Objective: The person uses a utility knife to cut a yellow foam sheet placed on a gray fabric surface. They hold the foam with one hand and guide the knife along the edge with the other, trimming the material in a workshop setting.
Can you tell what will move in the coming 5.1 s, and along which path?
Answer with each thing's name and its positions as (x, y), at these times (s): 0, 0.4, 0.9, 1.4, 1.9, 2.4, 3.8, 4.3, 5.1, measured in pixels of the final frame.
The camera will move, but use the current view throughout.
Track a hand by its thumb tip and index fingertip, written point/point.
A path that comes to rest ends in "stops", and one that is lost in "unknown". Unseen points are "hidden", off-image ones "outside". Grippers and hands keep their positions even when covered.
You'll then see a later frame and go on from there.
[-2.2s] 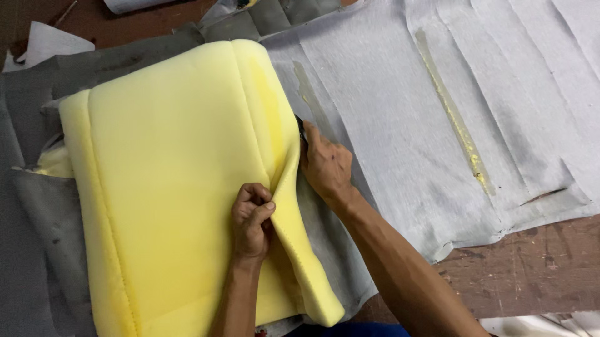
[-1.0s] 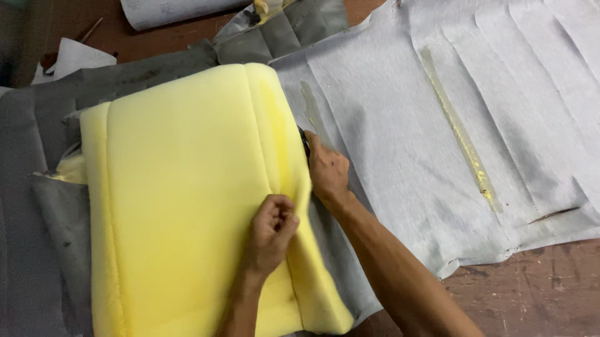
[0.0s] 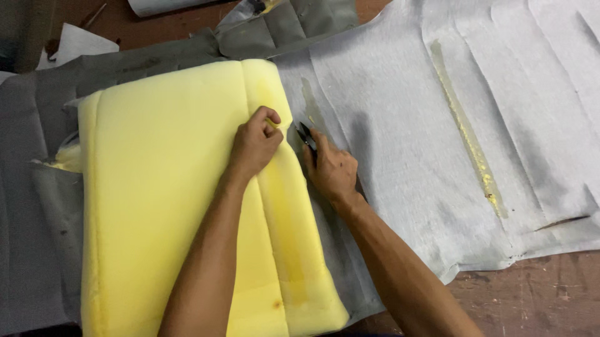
black thread snips: (308, 139) (306, 135) (305, 137) (299, 128) (300, 130) (298, 126) (300, 126) (350, 137) (549, 185)
yellow foam sheet: (197, 208) (201, 204) (199, 202) (200, 204) (199, 205) (200, 205) (197, 206) (183, 197) (193, 196)
light gray fabric panel: (471, 131) (471, 131) (471, 131) (471, 131) (471, 131) (471, 131) (471, 131) (471, 131) (488, 147)
left hand: (279, 132)/(276, 123) (280, 132)/(278, 122) (283, 131)/(279, 123) (286, 133)/(282, 126) (283, 133)/(277, 124) (279, 132)/(273, 123) (274, 127)/(266, 117) (290, 140)/(291, 131) (334, 160)/(327, 133)
right hand: (304, 145)/(313, 130) (301, 142)/(310, 126) (302, 144)/(311, 128) (295, 134)/(306, 119) (297, 137)/(305, 125) (295, 134)/(305, 121) (299, 134)/(305, 124) (341, 143)/(359, 126) (541, 183)/(545, 173)

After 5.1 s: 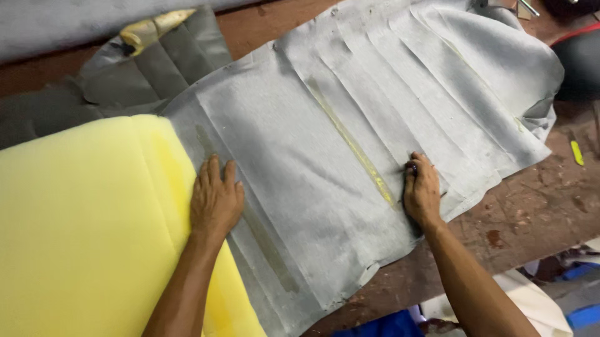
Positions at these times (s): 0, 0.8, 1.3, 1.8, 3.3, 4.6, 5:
black thread snips: (412, 168) (477, 139) (483, 130) (229, 185) (172, 190) (186, 181) (181, 183)
yellow foam sheet: (89, 257) (67, 289) (67, 289) (67, 289) (57, 290) (59, 293) (63, 293)
light gray fabric panel: (361, 148) (352, 161) (349, 169) stops
left hand: (240, 184)/(228, 160) (272, 188)/(244, 167) (229, 187)/(199, 168) (191, 206)/(192, 184) (154, 196)/(160, 181) (168, 188)/(159, 180) (160, 174)/(159, 160)
right hand: (406, 168)/(407, 159) (473, 141)/(473, 131) (475, 124)/(476, 124) (229, 182)/(228, 178) (168, 192)/(172, 177) (181, 188)/(188, 170) (174, 187)/(181, 165)

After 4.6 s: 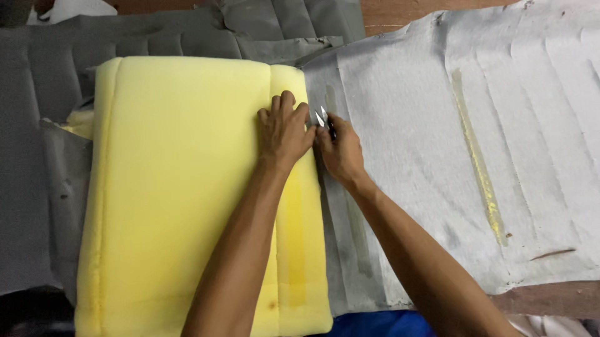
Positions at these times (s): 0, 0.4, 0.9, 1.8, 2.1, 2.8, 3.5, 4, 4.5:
black thread snips: (326, 124) (321, 124) (315, 123) (318, 121) (315, 115) (317, 114) (322, 115) (331, 113) (317, 107)
left hand: (312, 125)/(306, 115) (309, 110)/(311, 95) (304, 109)/(308, 101) (298, 105)/(305, 92) (297, 105)/(304, 91) (292, 102)/(299, 91) (293, 101)/(300, 94) (313, 101)/(300, 82) (302, 85)/(296, 81)
right hand: (322, 129)/(329, 114) (315, 126)/(324, 107) (309, 126)/(317, 108) (314, 120)/(319, 107) (311, 117)/(317, 102) (312, 113)/(318, 101) (316, 109)/(320, 99) (320, 111)/(332, 97) (310, 107)/(317, 92)

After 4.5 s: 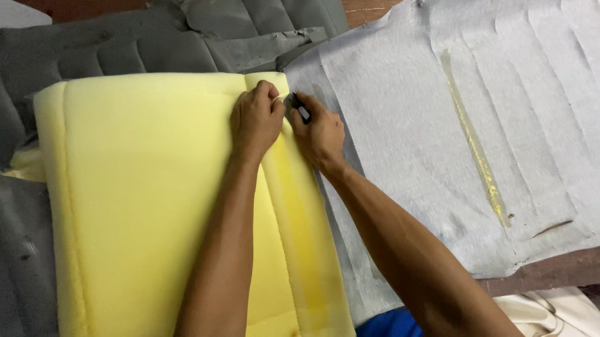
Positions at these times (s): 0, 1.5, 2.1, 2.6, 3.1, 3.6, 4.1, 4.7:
black thread snips: (302, 110) (296, 105) (299, 106) (298, 102) (297, 98) (300, 95) (296, 92) (297, 90)
right hand: (294, 112)/(299, 93) (293, 108)/(296, 92) (292, 105)/(297, 91) (292, 104)/(297, 92) (291, 102)/(298, 89) (293, 100)/(301, 86) stops

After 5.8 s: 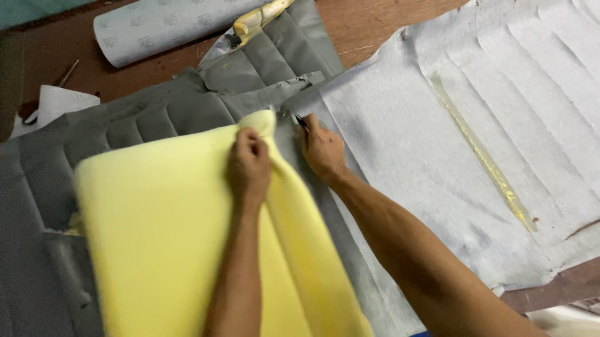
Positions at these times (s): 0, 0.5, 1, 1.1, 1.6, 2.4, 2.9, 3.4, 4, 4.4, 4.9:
black thread snips: (302, 124) (353, 170) (463, 128) (486, 123) (537, 73) (425, 233) (421, 249) (413, 272) stops
yellow foam sheet: (202, 255) (172, 284) (197, 259) (214, 252) (239, 237) (218, 184) (217, 176) (222, 174) (226, 180) (228, 178) (228, 174)
light gray fabric panel: (487, 154) (458, 153) (478, 142) (502, 133) (545, 105) stops
left hand: (257, 137)/(253, 136) (323, 243)/(311, 215) (387, 301)/(373, 269) (394, 299)/(378, 270) (379, 267)/(372, 233) (392, 273)/(386, 252) (383, 272)/(386, 260) (388, 264)/(387, 254) (397, 259)/(396, 253) (399, 260)/(399, 253) (395, 256)/(393, 250)
right hand: (297, 128)/(306, 122) (349, 176)/(353, 157) (461, 131)/(461, 113) (483, 125)/(484, 106) (534, 65)/(527, 55) (428, 231)/(413, 210) (412, 254)/(409, 228) (412, 284)/(409, 263) (416, 281)/(410, 265) (415, 277)/(411, 267) (415, 276)/(408, 263)

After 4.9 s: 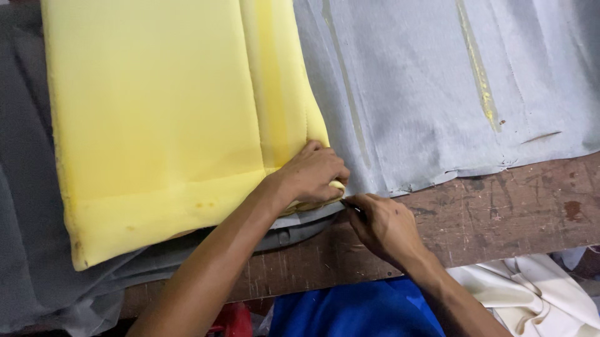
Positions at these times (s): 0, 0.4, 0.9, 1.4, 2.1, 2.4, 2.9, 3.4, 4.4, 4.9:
black thread snips: (353, 207) (354, 206) (355, 201) (362, 204) (354, 216) (350, 218) (340, 215) (334, 215) (330, 222) (325, 221)
yellow foam sheet: (180, 95) (179, 96) (177, 96) (179, 94) (166, 93) (166, 93) (169, 92) (156, 84) (153, 81) (152, 80)
left hand: (338, 195)/(338, 191) (338, 195)/(340, 190) (339, 194)/(341, 192) (337, 192)/(335, 189) (323, 209)/(330, 198) (320, 209)/(325, 199) (322, 208)/(329, 196) (314, 212)/(320, 201) (314, 209)/(314, 199) (314, 211)/(315, 201)
right hand: (352, 211)/(349, 202) (349, 209)/(349, 202) (350, 207)/(349, 198) (359, 209)/(356, 199) (342, 231)/(351, 197) (342, 223)/(345, 199) (336, 217)/(337, 200) (334, 227)/(335, 205) (329, 240)/(336, 212) (321, 232)/(332, 210)

